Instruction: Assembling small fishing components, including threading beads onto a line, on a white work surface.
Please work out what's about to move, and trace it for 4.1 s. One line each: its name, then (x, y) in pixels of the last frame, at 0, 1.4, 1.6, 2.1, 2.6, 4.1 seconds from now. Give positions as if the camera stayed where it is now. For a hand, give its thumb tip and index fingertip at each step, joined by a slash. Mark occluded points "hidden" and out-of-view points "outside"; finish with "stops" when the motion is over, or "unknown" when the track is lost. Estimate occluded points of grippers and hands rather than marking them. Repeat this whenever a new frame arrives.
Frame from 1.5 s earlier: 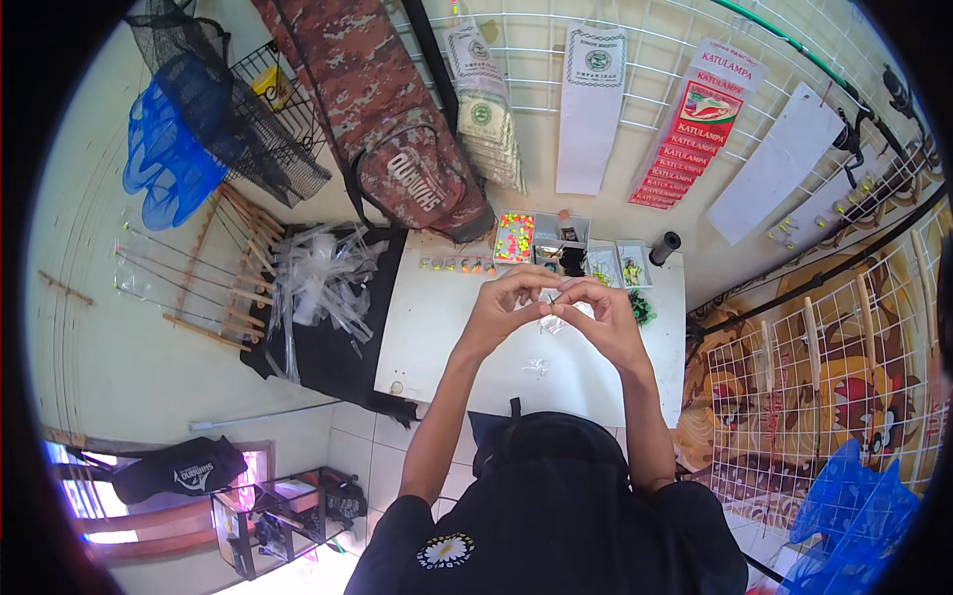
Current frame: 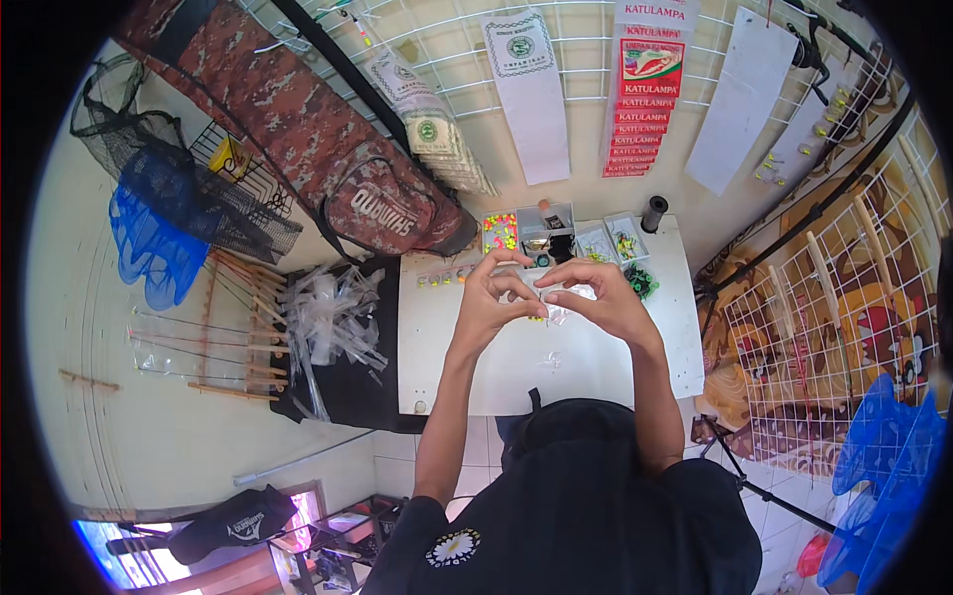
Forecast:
small clear plastic bag: (552, 360) (552, 360) (549, 360) (543, 352) (556, 343) (541, 337)
yellow beaded fishing rig: (539, 315) (612, 326) (617, 332) (598, 333) (576, 337) (562, 334)
left hand: (545, 308)/(529, 263) (557, 378)/(555, 349) (559, 376)/(557, 351) (568, 356)/(561, 342) (584, 351)/(576, 325) (595, 345)/(579, 315)
right hand: (551, 298)/(542, 283) (621, 322)/(623, 317) (627, 326)/(628, 322) (607, 329)/(608, 323) (587, 330)/(588, 325) (602, 331)/(596, 323)

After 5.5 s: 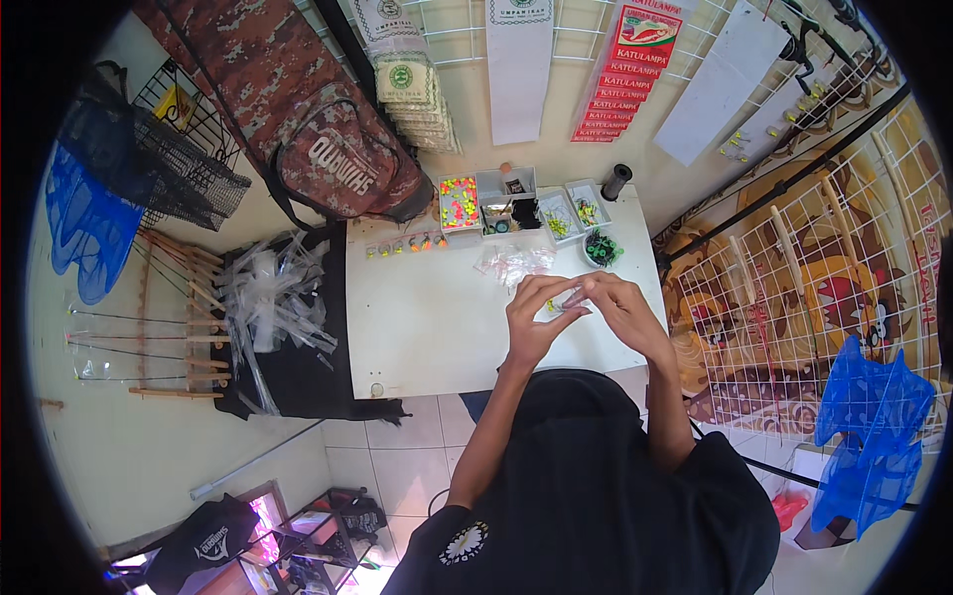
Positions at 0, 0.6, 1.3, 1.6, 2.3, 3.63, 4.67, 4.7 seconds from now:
small clear plastic bag: (564, 300) (571, 292) (567, 284) (566, 305) (541, 313) (386, 287) hidden hidden
left hand: (582, 311)/(572, 283) (564, 301)/(555, 276) (561, 298)/(553, 278) (557, 300)/(553, 285) (535, 307)/(531, 306) (379, 289)/(381, 285) (378, 259)/(372, 263) (378, 260)/(372, 264)
right hand: (584, 286)/(574, 301) (593, 279)/(576, 294) (586, 292)/(590, 281) (581, 300)/(593, 282) (549, 307)/(561, 289) (392, 290)/(394, 285) (435, 317)/(432, 314) (435, 317)/(433, 315)

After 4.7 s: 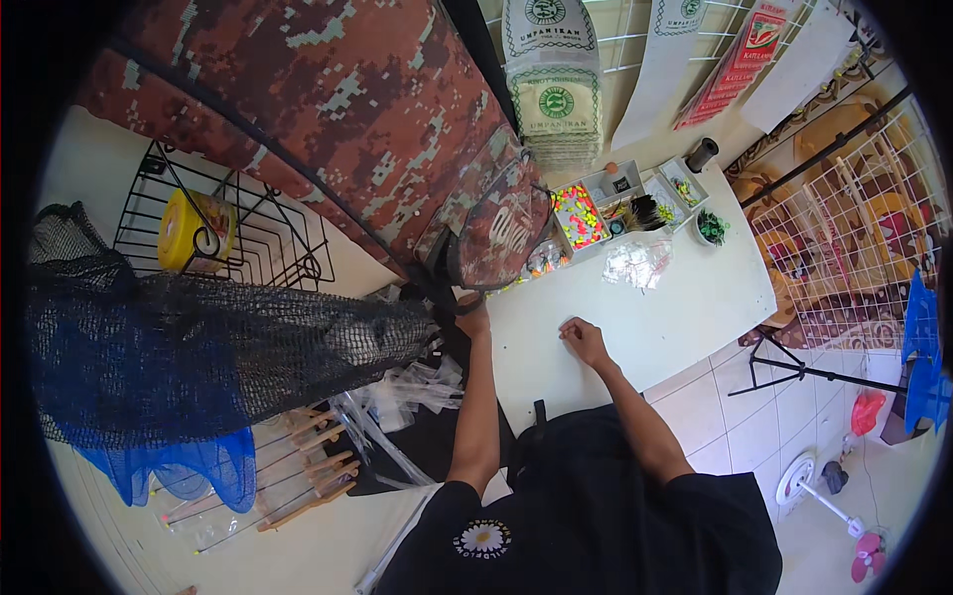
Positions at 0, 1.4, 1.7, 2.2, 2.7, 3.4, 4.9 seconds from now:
small clear plastic bag: hidden hidden (592, 280) (593, 294) (602, 308) (648, 299) (658, 311)
left hand: (481, 290)/(473, 295) (606, 298)/(606, 278) (605, 291)/(597, 273) (609, 307)/(592, 293) (610, 321)/(602, 315) (649, 298)/(642, 299) (657, 311)/(649, 311)
right hand: (566, 331)/(562, 330) (689, 311)/(687, 305) (706, 295)/(704, 292) (682, 288)/(678, 276) (644, 262)/(640, 251) (651, 299)/(650, 289) (661, 311)/(663, 303)

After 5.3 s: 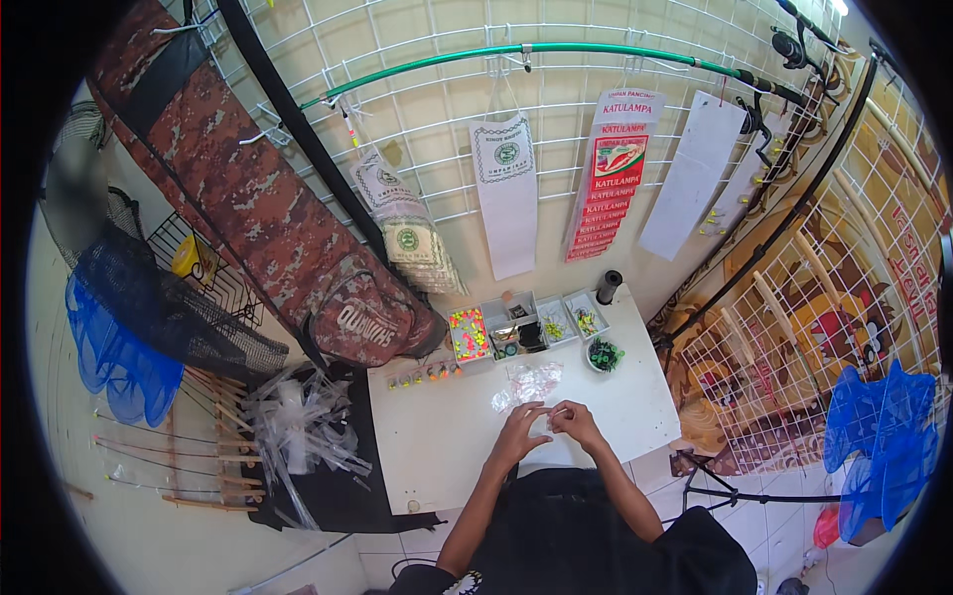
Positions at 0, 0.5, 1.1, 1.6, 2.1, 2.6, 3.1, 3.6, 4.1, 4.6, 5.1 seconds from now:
small clear plastic bag: (543, 422) (541, 423) (533, 429) (503, 433) (504, 431) (498, 432) (500, 433) (501, 431) (510, 384) (531, 357) (525, 384)
yellow beaded fishing rig: hidden hidden hidden hidden hidden hidden hidden (553, 328) (566, 310) (551, 344) (554, 364)
left hand: (551, 440)/(549, 409) (548, 432)/(544, 415) (547, 432)/(541, 418) (519, 432)/(512, 426) (515, 437)/(500, 418) (495, 441)/(482, 429) (501, 440)/(489, 430) (502, 437)/(490, 426) (523, 383)/(513, 372) (561, 356)/(549, 327) (546, 373)/(542, 366)
right hand: (551, 420)/(550, 414) (551, 421)/(554, 414) (555, 430)/(545, 425) (580, 399)/(572, 395) (564, 327)/(562, 322) (549, 323)/(551, 323) (550, 322)/(546, 323) (550, 319)/(552, 315) (567, 302)/(567, 296) (557, 345)/(560, 337) (557, 365)/(562, 359)

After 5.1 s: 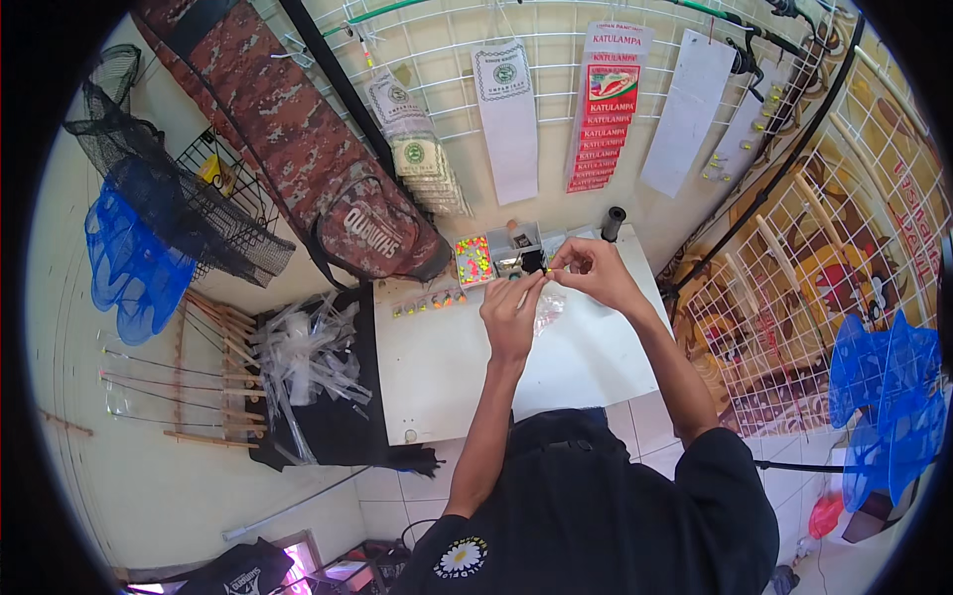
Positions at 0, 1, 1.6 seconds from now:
small clear plastic bag: (521, 293) (528, 315) (544, 299)
yellow beaded fishing rig: (549, 274) (558, 294) (571, 290)
left hand: (542, 283)/(538, 275) (549, 302)/(543, 296) (558, 309)/(540, 274)
right hand: (552, 275)/(558, 270) (567, 285)/(567, 282) (576, 283)/(578, 279)

